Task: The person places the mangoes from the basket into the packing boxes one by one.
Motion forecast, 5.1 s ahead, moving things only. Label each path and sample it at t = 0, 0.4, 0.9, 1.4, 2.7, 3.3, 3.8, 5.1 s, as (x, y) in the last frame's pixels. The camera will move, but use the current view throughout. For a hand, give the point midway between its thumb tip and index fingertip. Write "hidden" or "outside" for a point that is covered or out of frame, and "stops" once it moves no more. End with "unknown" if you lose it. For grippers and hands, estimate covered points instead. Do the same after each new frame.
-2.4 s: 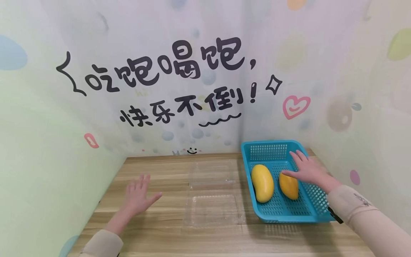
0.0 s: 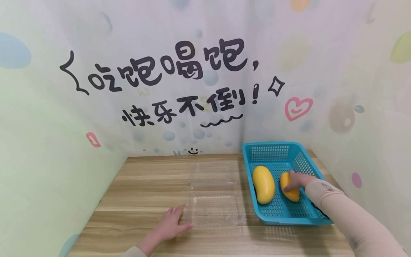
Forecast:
small orange-yellow mango: (290, 186) (290, 187) (289, 186) (289, 187) (293, 175) (294, 164) (287, 155) (238, 176)
right hand: (287, 180) (285, 180) (283, 181) (283, 181) (287, 170) (287, 159) (279, 152) (232, 170)

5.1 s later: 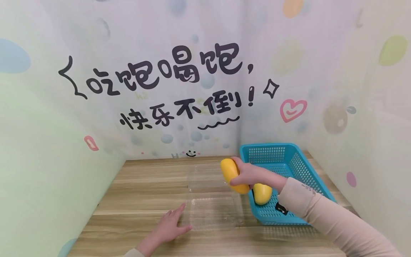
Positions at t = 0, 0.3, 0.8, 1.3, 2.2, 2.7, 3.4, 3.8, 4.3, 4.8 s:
small orange-yellow mango: (234, 176) (225, 184) (211, 195) (207, 202) (207, 209) stops
right hand: (229, 171) (220, 179) (206, 190) (202, 197) (203, 205) (202, 206) (202, 205) (205, 204) (202, 198) (213, 155)

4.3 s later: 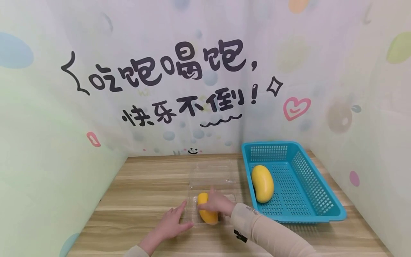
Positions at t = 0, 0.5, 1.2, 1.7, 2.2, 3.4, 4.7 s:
large yellow mango: (263, 183) (263, 183) (263, 183) (263, 183) (263, 183) (263, 183) (271, 164)
right hand: (204, 196) (215, 153) (252, 137) (264, 145) (268, 157) (261, 174) (270, 155)

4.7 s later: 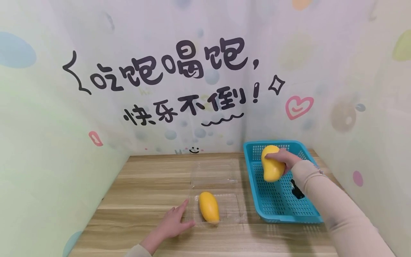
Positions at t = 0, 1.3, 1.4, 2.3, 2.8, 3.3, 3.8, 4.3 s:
large yellow mango: (273, 163) (249, 146) (244, 147) (218, 176) (220, 192) (224, 197) (224, 202) (224, 204)
right hand: (272, 154) (245, 136) (241, 137) (217, 164) (219, 177) (222, 183) (220, 190) (219, 192)

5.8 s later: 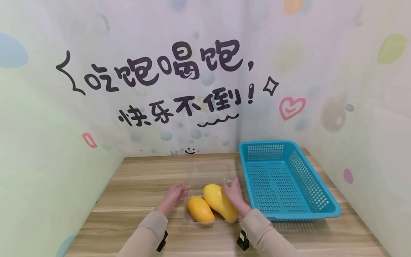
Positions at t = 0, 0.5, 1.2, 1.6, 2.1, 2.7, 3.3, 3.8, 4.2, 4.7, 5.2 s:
small orange-yellow mango: (200, 211) (200, 211) (200, 211) (200, 211) (200, 211) (200, 211) (200, 211) (193, 206) (194, 202) stops
large yellow mango: (220, 202) (220, 202) (220, 202) (220, 202) (220, 202) (220, 202) (220, 202) (213, 198) (214, 195) stops
clear plastic clamshell box: (211, 195) (206, 196) (201, 193) (202, 197) (201, 206) (202, 208) (202, 208) (203, 204) (203, 201) stops
left hand: (186, 186) (183, 185) (177, 181) (174, 186) (170, 194) (169, 210) (174, 223) (175, 215) (176, 211) stops
right hand: (230, 179) (225, 181) (227, 178) (231, 178) (229, 183) (229, 200) (231, 212) (231, 207) stops

